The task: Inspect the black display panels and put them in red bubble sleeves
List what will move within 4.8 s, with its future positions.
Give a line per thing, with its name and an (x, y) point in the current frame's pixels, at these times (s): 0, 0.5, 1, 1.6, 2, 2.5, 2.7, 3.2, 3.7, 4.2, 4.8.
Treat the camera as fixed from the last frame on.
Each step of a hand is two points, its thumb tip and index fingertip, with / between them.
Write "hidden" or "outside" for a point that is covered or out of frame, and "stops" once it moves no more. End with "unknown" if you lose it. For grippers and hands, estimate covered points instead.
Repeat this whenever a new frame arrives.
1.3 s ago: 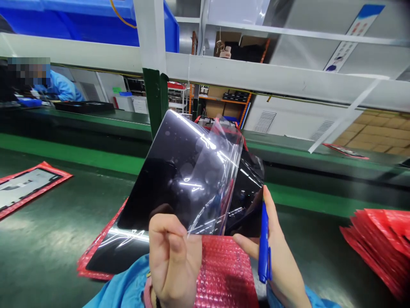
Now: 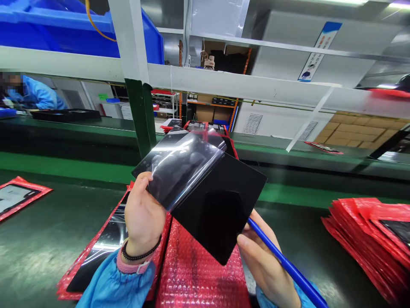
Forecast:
black display panel with clear film: (200, 188) (191, 202) (188, 207) (198, 228) (201, 230) (203, 221) (204, 219) (243, 246) (239, 237) (235, 231) (237, 230)
blue pen: (288, 265) (304, 277) (309, 276) (279, 276) (256, 266) (255, 271) (265, 269) (347, 262) (307, 241) (287, 228) (286, 227)
left hand: (146, 176)/(151, 175) (139, 174)/(140, 179) (141, 175)/(140, 182) (159, 183)/(170, 197) (161, 189)/(175, 206) (176, 213)/(183, 214) (177, 216)/(184, 214) (203, 247)/(148, 203) (212, 249)/(160, 201) (221, 253)/(209, 209) (219, 253)/(208, 211)
right hand: (239, 232)/(233, 201) (246, 234)/(233, 230) (244, 234)/(233, 236) (222, 245)/(221, 239) (218, 251)/(225, 202) (226, 247)/(234, 255) (230, 249)/(233, 260) (280, 238)/(282, 253) (272, 220)/(296, 231) (260, 214)/(282, 214) (259, 214)/(279, 212)

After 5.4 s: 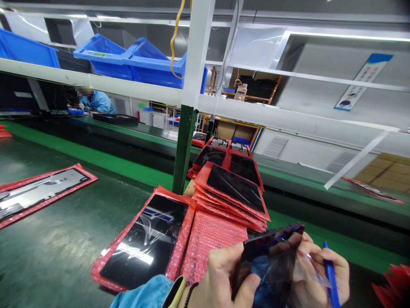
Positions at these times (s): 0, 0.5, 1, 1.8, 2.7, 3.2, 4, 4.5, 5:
black display panel with clear film: (269, 265) (267, 262) (264, 263) (269, 272) (279, 275) (269, 276) (259, 278) (257, 277) (261, 285)
blue pen: (331, 275) (325, 274) (320, 271) (312, 274) (339, 280) (340, 282) (345, 281) (334, 269) (326, 280)
left hand: (249, 282)/(241, 244) (244, 269)/(234, 225) (248, 272)/(223, 215) outside/(247, 226) unknown
right hand: (297, 252)/(319, 254) (292, 247)/(314, 250) (288, 244)/(306, 244) (282, 240)/(293, 235) (302, 254)/(321, 251) (300, 250)/(315, 249) (294, 249)/(299, 240) (287, 247)/(294, 239) (283, 237)/(296, 232)

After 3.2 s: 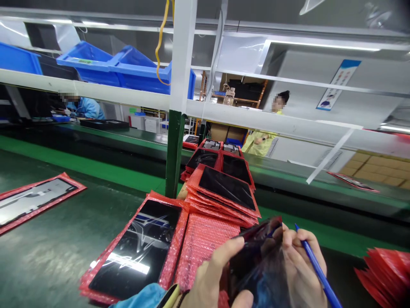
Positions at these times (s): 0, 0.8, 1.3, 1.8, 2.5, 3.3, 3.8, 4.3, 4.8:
black display panel with clear film: (258, 269) (250, 274) (248, 273) (249, 281) (219, 285) (220, 294) stops
blue pen: (317, 267) (323, 266) (314, 257) (307, 268) (337, 215) (343, 191) (348, 194) (345, 196) (312, 222)
right hand: (283, 241)/(297, 239) (280, 242)/(284, 233) (274, 240)/(280, 232) (269, 231)/(281, 225) (325, 193)/(328, 190) (319, 172)/(311, 168) (324, 173)/(316, 170) (324, 175)/(317, 171) (279, 202)/(283, 200)

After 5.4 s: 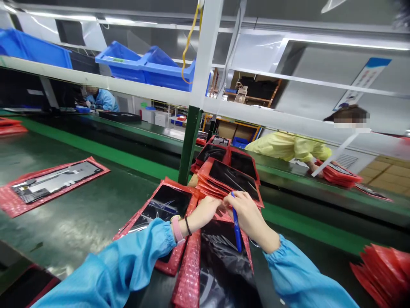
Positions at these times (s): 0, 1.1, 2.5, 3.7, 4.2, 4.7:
black display panel with clear film: (225, 265) (225, 265) (217, 243) hidden hidden outside
red bubble sleeve: (191, 269) (191, 269) (218, 240) outside outside outside
blue pen: (236, 224) (210, 223) hidden hidden (333, 279) (338, 287)
left hand: (228, 198)/(228, 209) (189, 212)/(195, 215) (198, 239)/(197, 241) outside unknown
right hand: (227, 206)/(225, 209) (200, 214)/(200, 209) unknown

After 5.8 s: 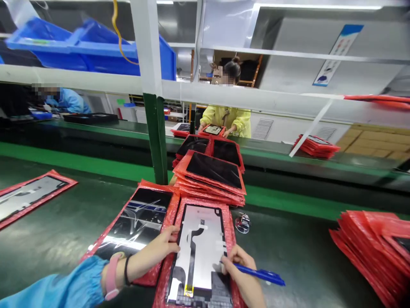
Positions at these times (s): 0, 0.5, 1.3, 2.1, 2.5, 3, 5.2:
black display panel with clear film: (200, 255) (200, 255) (205, 249) (212, 204) (197, 207) (202, 207) (242, 216)
blue pen: (259, 274) (246, 274) (270, 267) (286, 220) (269, 225) (265, 233) hidden
left hand: (180, 248)/(184, 231) (178, 242)/(181, 228) (206, 231)/(205, 213) (196, 196)/(196, 166) (187, 193)/(186, 168) (190, 198)/(189, 167) (193, 194)/(196, 199)
right hand: (222, 254)/(230, 267) (214, 260)/(228, 276) (244, 244)/(238, 257) (247, 204)/(245, 189) (235, 218)/(233, 193) (227, 203)/(227, 195) unknown

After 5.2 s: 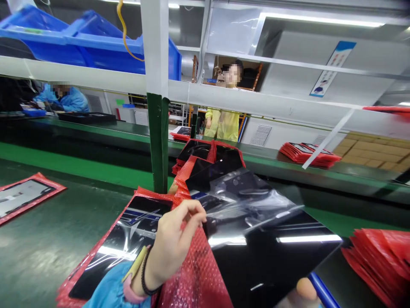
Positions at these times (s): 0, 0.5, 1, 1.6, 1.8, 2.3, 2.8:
black display panel with clear film: (263, 244) (251, 233) (198, 190) (204, 191) (205, 190) (205, 193) (215, 200)
blue pen: hidden hidden hidden (267, 260) (279, 259) (277, 280) (279, 290)
left hand: (202, 213)/(206, 220) (191, 190)/(191, 191) (157, 208)/(160, 206) (151, 194)/(153, 192) (148, 186)/(151, 184) (147, 184)/(149, 182) (159, 181)/(160, 179)

